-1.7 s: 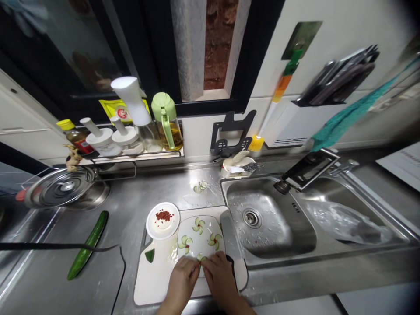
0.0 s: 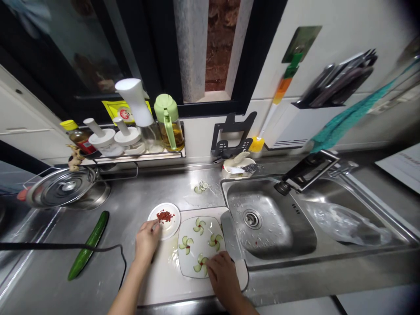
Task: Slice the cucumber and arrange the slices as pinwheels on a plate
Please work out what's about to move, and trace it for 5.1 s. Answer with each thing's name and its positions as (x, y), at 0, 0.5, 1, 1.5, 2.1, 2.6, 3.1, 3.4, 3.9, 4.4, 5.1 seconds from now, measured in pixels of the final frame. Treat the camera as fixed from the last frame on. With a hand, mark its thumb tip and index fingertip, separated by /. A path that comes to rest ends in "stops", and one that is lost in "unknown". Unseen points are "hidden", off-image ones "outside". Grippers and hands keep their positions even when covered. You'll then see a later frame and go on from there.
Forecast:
square white plate with cucumber pinwheels: (201, 247) (201, 247) (201, 247) (201, 247) (201, 247) (201, 247) (201, 247) (201, 247) (200, 247) (198, 249) (183, 263)
left hand: (157, 225)/(159, 222) (175, 240)/(178, 241) (187, 247)/(189, 249) (185, 246)/(185, 250) (185, 247)/(186, 250) (185, 248)/(186, 250) (184, 249)/(185, 250) (179, 252)/(179, 249) (186, 261)/(182, 255) (187, 263)/(183, 252) (175, 262)/(175, 250)
right hand: (209, 266)/(204, 267) (208, 265)/(203, 265) (206, 264)/(202, 266) (202, 258)/(198, 259) (195, 250)/(188, 250) (193, 249)/(189, 252) (195, 250)/(188, 250) (207, 250)/(200, 248) (230, 250)/(224, 245) (229, 248)/(221, 248) (223, 246)/(222, 246)

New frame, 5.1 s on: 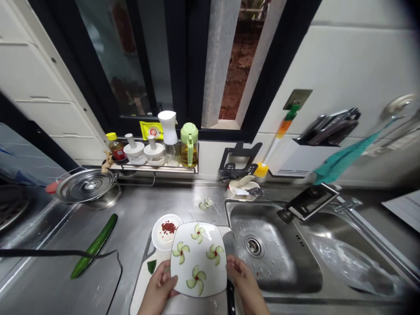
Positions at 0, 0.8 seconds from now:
right hand: (225, 262)/(224, 263) (220, 270)/(226, 253)

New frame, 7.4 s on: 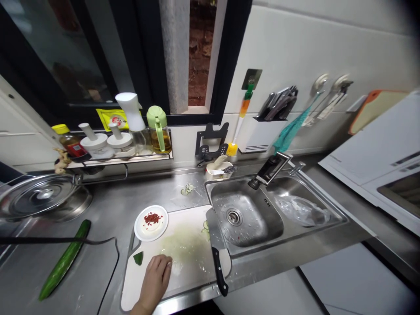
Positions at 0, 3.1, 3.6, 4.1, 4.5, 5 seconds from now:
empty square white plate: hidden hidden (263, 245) (192, 196) (189, 193) (188, 193)

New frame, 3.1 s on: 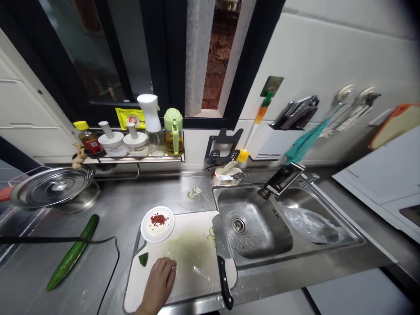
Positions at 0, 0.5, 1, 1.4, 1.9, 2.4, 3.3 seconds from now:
empty square white plate: hidden (275, 261) (199, 200) (196, 197) stops
kitchen knife with black handle: (221, 248) (221, 248) (221, 248) (221, 248) (221, 248) (221, 248) (220, 238)
small cucumber end piece: (143, 259) (143, 259) (143, 259) (143, 259) (143, 259) (143, 259) (155, 261)
left hand: (174, 268)/(177, 265) (174, 267)/(178, 264) (173, 267)/(178, 263) (173, 266)/(178, 261) (173, 266)/(178, 262) (172, 265)/(177, 262) (159, 262)/(157, 251)

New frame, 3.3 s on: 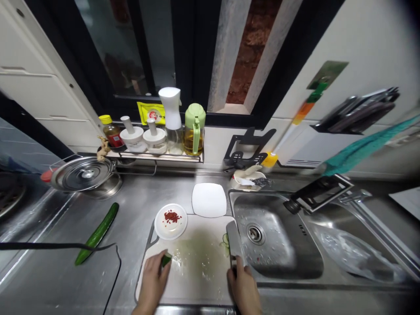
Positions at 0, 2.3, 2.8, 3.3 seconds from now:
kitchen knife with black handle: (234, 248) hidden hidden (209, 277)
small cucumber end piece: (166, 260) (200, 262) (200, 260) (198, 258)
left hand: (170, 262)/(168, 250) (199, 269)/(202, 264) stops

